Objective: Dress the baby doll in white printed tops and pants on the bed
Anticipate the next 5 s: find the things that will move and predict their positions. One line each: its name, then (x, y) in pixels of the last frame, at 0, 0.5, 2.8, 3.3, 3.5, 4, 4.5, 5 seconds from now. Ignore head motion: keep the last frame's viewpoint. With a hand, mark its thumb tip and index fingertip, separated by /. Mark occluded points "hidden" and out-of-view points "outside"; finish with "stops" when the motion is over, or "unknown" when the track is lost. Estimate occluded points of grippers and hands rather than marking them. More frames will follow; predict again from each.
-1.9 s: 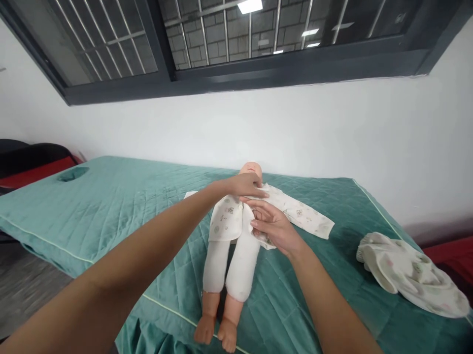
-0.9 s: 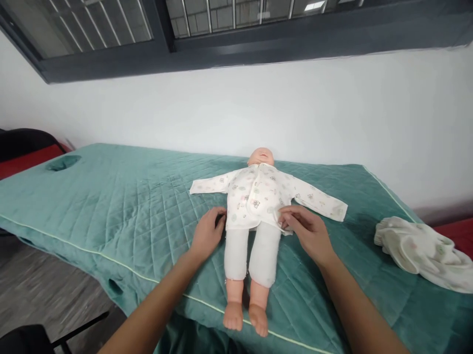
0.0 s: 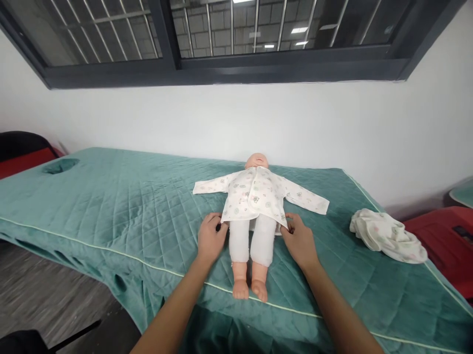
baby doll: (253, 212) (253, 212) (262, 188) (265, 187) (265, 187) (270, 189) stops
white printed baby top: (255, 195) (257, 195) (266, 182) (269, 184) (268, 183) (268, 184) (267, 186) (270, 180)
left hand: (224, 221)/(228, 224) (222, 227)/(222, 235) (249, 171)/(252, 173) (253, 172)/(261, 174) unknown
right hand: (283, 226)/(283, 216) (291, 230)/(292, 219) (284, 178)/(287, 183) unknown

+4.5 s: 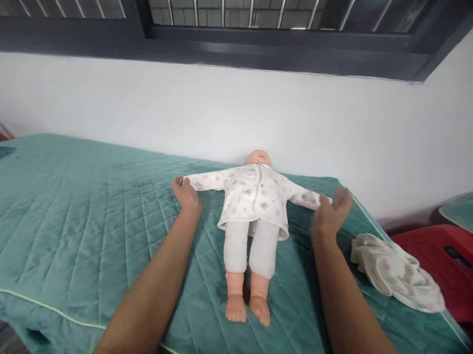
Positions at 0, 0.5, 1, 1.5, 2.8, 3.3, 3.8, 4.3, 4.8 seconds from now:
white printed baby top: (256, 195) (258, 192) (258, 191) (257, 189) (256, 196) (219, 192) stops
white printed baby pants: (394, 271) (394, 271) (394, 271) (394, 271) (376, 256) (324, 288) hidden hidden hidden
left hand: (189, 177)/(183, 173) (249, 227)/(255, 205) (245, 216)/(247, 217) (236, 207)/(236, 207) (196, 221)/(198, 216) (320, 339)/(314, 276) unknown
right hand: (321, 196)/(342, 188) (277, 229)/(273, 214) (290, 226)/(285, 227) (280, 223)/(280, 225) (385, 274)/(393, 268) outside/(396, 351) unknown

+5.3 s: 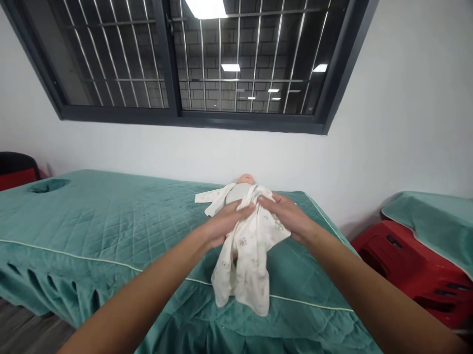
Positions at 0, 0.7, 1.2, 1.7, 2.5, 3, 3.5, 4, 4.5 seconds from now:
white printed baby pants: (248, 246) (249, 254) (237, 275) (240, 263) (239, 229) (232, 221) (229, 221) (230, 224) (236, 233)
left hand: (258, 208)/(261, 209) (243, 242)/(251, 235) (245, 244)/(246, 249) (255, 241)/(258, 241) (246, 207)/(246, 204) (236, 212)/(238, 208) (230, 203)/(229, 209) (232, 207)/(235, 208) (234, 219)/(238, 222)
right hand: (259, 196)/(253, 200) (256, 204)/(247, 204) (252, 251)/(247, 244) (262, 241)/(258, 235) (260, 215)/(260, 211) (235, 205)/(239, 208) (234, 216)/(231, 213) (232, 214)/(231, 213) (238, 222)/(237, 219)

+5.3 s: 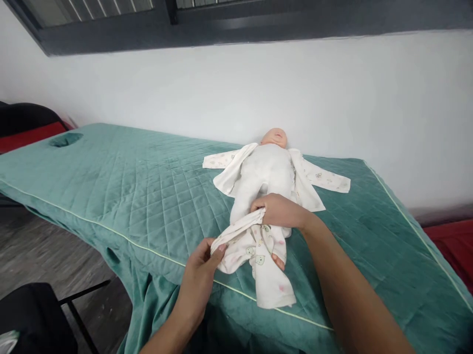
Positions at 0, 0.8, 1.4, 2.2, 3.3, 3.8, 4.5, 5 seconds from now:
white printed baby pants: (256, 252) (250, 236) (254, 240) (246, 223) (248, 244) (253, 258) (256, 260) (261, 264)
left hand: (226, 242)/(226, 252) (228, 202)/(228, 207) (231, 228)/(238, 235) unknown
right hand: (257, 220)/(255, 221) (251, 216)/(242, 205) (251, 219)/(242, 204) (253, 211)/(246, 195) (257, 225)/(246, 216) (258, 235)/(256, 234) (264, 239)/(261, 239) (265, 249)/(266, 252)

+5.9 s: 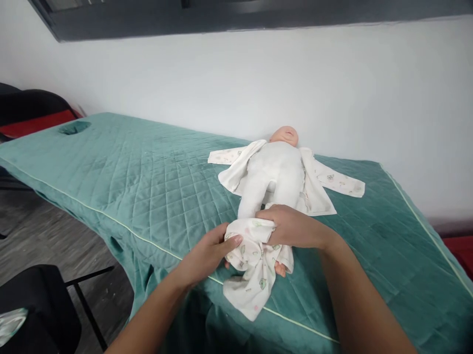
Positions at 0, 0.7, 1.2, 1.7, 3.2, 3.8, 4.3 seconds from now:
white printed baby pants: (255, 260) (252, 228) (257, 218) (259, 219) (263, 208) (261, 213) (260, 220)
left hand: (243, 237)/(241, 244) (233, 198)/(235, 193) (239, 182)/(246, 177) (239, 184)/(241, 176) (269, 183)/(258, 185) (256, 186)/(252, 188) (260, 189)/(259, 192)
right hand: (260, 239)/(265, 236) (262, 214)/(257, 209) (263, 198)/(264, 198) (260, 197)/(259, 200) (285, 179)/(280, 185) (278, 187)/(276, 184) (267, 196)/(266, 190)

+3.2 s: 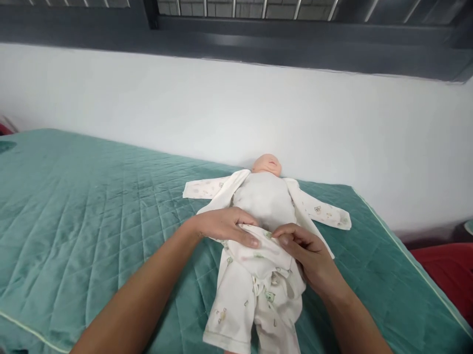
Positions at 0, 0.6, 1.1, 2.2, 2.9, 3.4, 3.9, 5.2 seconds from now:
white printed baby pants: (258, 280) (255, 288) (256, 301) (257, 266) stops
left hand: (263, 244)/(248, 241) (246, 244)/(240, 242) (252, 251)/(249, 251) (244, 200)/(237, 204) (229, 214)/(231, 211) (229, 210)/(232, 209) unknown
right hand: (280, 234)/(274, 238) (273, 244)/(269, 237) (261, 257)/(257, 243) (285, 202)/(288, 198) (286, 222)/(289, 213) (290, 224)/(288, 218) (287, 226)/(285, 218) (289, 217)/(287, 213)

